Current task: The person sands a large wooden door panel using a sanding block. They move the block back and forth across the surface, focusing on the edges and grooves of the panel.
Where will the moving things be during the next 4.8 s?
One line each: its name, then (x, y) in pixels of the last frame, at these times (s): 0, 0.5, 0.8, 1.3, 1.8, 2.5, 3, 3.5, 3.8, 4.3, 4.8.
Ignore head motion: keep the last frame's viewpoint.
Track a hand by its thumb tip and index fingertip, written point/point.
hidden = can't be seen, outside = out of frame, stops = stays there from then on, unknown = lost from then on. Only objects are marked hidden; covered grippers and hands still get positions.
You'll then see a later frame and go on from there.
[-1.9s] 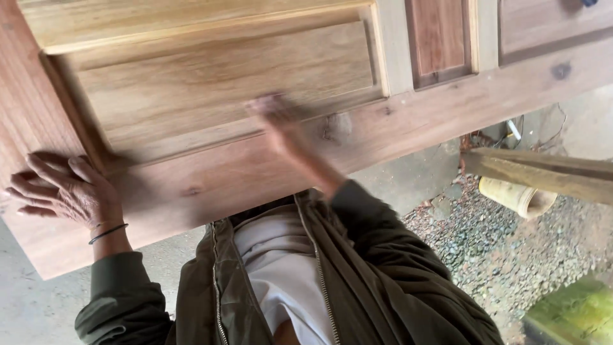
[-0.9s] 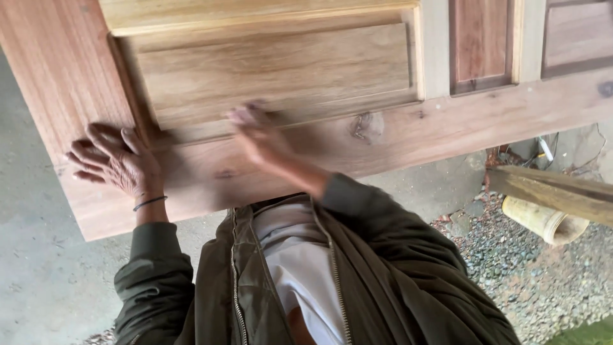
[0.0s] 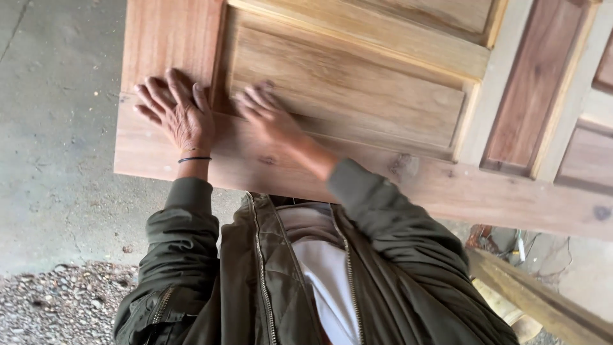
small brown sanding block: (262, 89) (264, 91) (298, 98) (270, 86) (245, 72) (308, 83) (351, 102) (448, 131) (455, 134) (435, 131) (424, 124)
left hand: (197, 85)/(165, 70) (193, 84)/(165, 69) (191, 84)/(165, 69) (191, 84)/(164, 70) (192, 86)/(167, 72) (277, 114)/(253, 90) (301, 111)/(280, 81) (305, 105)/(273, 77) (304, 103)/(273, 77) (296, 106)/(262, 79) (297, 110)/(269, 81)
right hand: (259, 114)/(243, 106) (269, 117)/(249, 108) (302, 122)/(277, 113) (268, 112)/(249, 99) (248, 103)/(232, 89) (299, 110)/(290, 96) (343, 126)/(340, 105) (427, 136)/(435, 119) (428, 139)/(440, 124) (420, 137)/(432, 121) (410, 125)/(410, 117)

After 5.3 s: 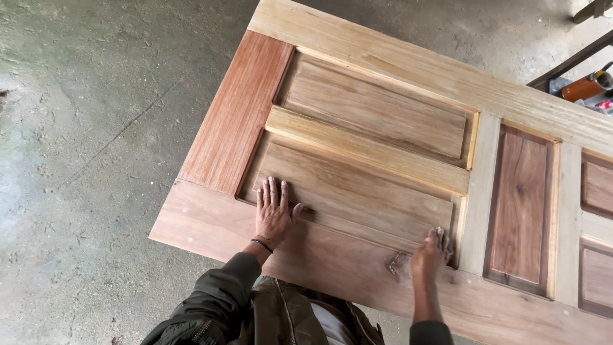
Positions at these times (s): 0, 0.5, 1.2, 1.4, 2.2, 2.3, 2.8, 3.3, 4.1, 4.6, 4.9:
small brown sanding block: (444, 242) (409, 226) (355, 203) (391, 217) (291, 171) (288, 169) (444, 225) (445, 230) (448, 237) (446, 226) (389, 208)
left hand: (302, 205)/(283, 182) (302, 206)/(284, 182) (275, 204)/(252, 186) (275, 204)/(251, 186) (269, 201)/(257, 183) (269, 202)/(258, 184) stops
right hand: (424, 243)/(426, 231) (395, 232)/(392, 217) (341, 213)/(338, 201) (379, 228)/(373, 216) (279, 188)/(273, 179) (273, 189)/(270, 177) (424, 231)/(425, 216) (426, 236)/(434, 219) (430, 238)/(439, 223) (429, 233)/(432, 214) (378, 212)/(379, 197)

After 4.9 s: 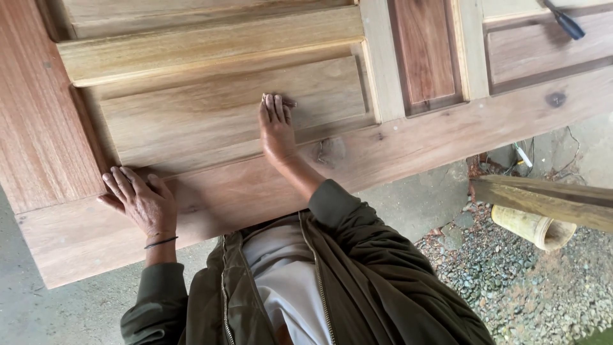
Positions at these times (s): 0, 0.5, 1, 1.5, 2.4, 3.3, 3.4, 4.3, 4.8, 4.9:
small brown sanding block: (284, 103) (275, 95) (327, 80) (349, 63) (355, 53) (324, 70) (357, 65) (351, 72) (356, 87) (352, 88)
left hand: (148, 176)/(121, 166) (155, 173)/(123, 167) (267, 143)/(249, 118) (221, 130)/(186, 112) (224, 125)/(187, 109) (229, 120)/(212, 91) (229, 119)/(212, 90) (228, 113)/(210, 85) stops
right hand: (277, 114)/(267, 98) (269, 112)/(263, 91) (313, 93)/(311, 80) (334, 81)/(332, 64) (348, 65)/(346, 57) (304, 82)/(312, 67) (333, 68)/(346, 57) (345, 71)/(350, 65) (341, 93)/(352, 76) (335, 89)/(347, 79)

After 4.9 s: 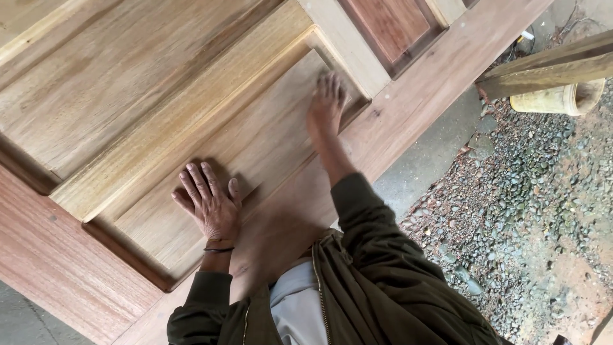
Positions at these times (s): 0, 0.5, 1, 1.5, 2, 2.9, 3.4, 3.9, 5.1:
small brown sanding block: (329, 83) (288, 117) (291, 94) (261, 113) (226, 137) (151, 224) (169, 202) (216, 176) (193, 199)
left hand: (234, 181)/(203, 164) (233, 182)/(204, 166) (234, 184)/(204, 167) (234, 187)/(204, 170) (200, 209)/(161, 204) (186, 240)/(157, 252) (182, 248)/(153, 264) (180, 248)/(151, 263) (176, 256)/(149, 266)
right hand: (314, 93)/(320, 77) (279, 129)/(278, 110) (283, 101)/(281, 87) (255, 122)/(250, 110) (224, 154)/(213, 146) (170, 222)/(148, 230) (177, 210)/(161, 213) (220, 185)/(205, 184) (208, 198)/(189, 215)

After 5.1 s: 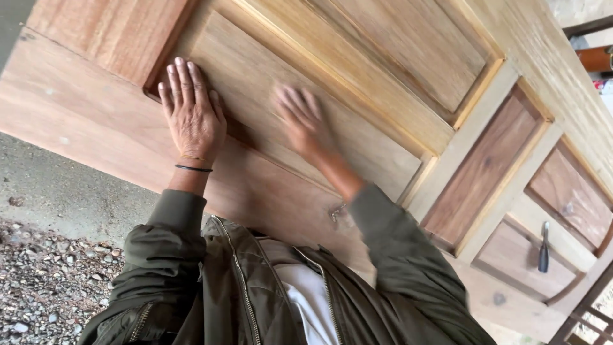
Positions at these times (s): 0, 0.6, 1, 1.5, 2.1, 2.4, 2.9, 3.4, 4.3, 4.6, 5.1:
small brown sanding block: (290, 98) (311, 127) (257, 95) (231, 90) (192, 85) (229, 124) (294, 134) (231, 70) (314, 95) (400, 153) (281, 65)
left hand: (212, 91)/(191, 62) (212, 91)/(191, 63) (207, 96)/(190, 65) (189, 113)/(168, 80) (183, 113)/(160, 79) (179, 118)/(146, 77) (201, 110)/(177, 68) (202, 108)/(188, 69) (220, 98)/(197, 66) (261, 102)/(229, 67) (265, 103)/(233, 68)
right hand: (294, 112)/(273, 97) (316, 141)/(296, 125) (262, 113)/(246, 96) (228, 106)/(219, 89) (200, 101)/(182, 85) (230, 135)/(213, 121) (288, 144)/(279, 136) (240, 93)/(224, 74) (305, 111)/(301, 93) (383, 158)/(384, 146) (278, 84)/(273, 64)

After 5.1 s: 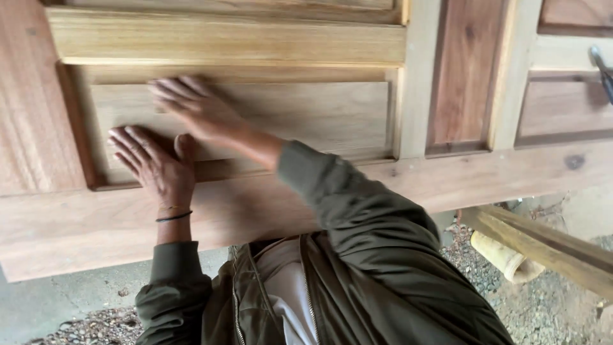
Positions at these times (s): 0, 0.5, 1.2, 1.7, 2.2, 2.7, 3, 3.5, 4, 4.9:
small brown sanding block: (169, 94) (291, 94) (197, 102) (305, 84) (166, 131) (378, 108) (220, 119) (287, 130) (125, 186) (260, 178)
left hand: (181, 137)/(128, 128) (200, 130)/(155, 114) (154, 168)/(95, 157) (150, 182)/(95, 164) (164, 171)/(113, 158) (285, 153)/(254, 118) (173, 171)/(125, 148) (107, 215)/(88, 199) (104, 221)/(90, 204) (104, 218)/(93, 204)
right hand: (181, 112)/(158, 99) (290, 113)/(281, 99) (197, 114)/(182, 107) (297, 105)/(295, 87) (182, 143)/(159, 125) (367, 124)/(368, 106) (219, 138)/(205, 123) (278, 139)/(271, 129) (140, 200)/(114, 196) (264, 189)/(249, 185)

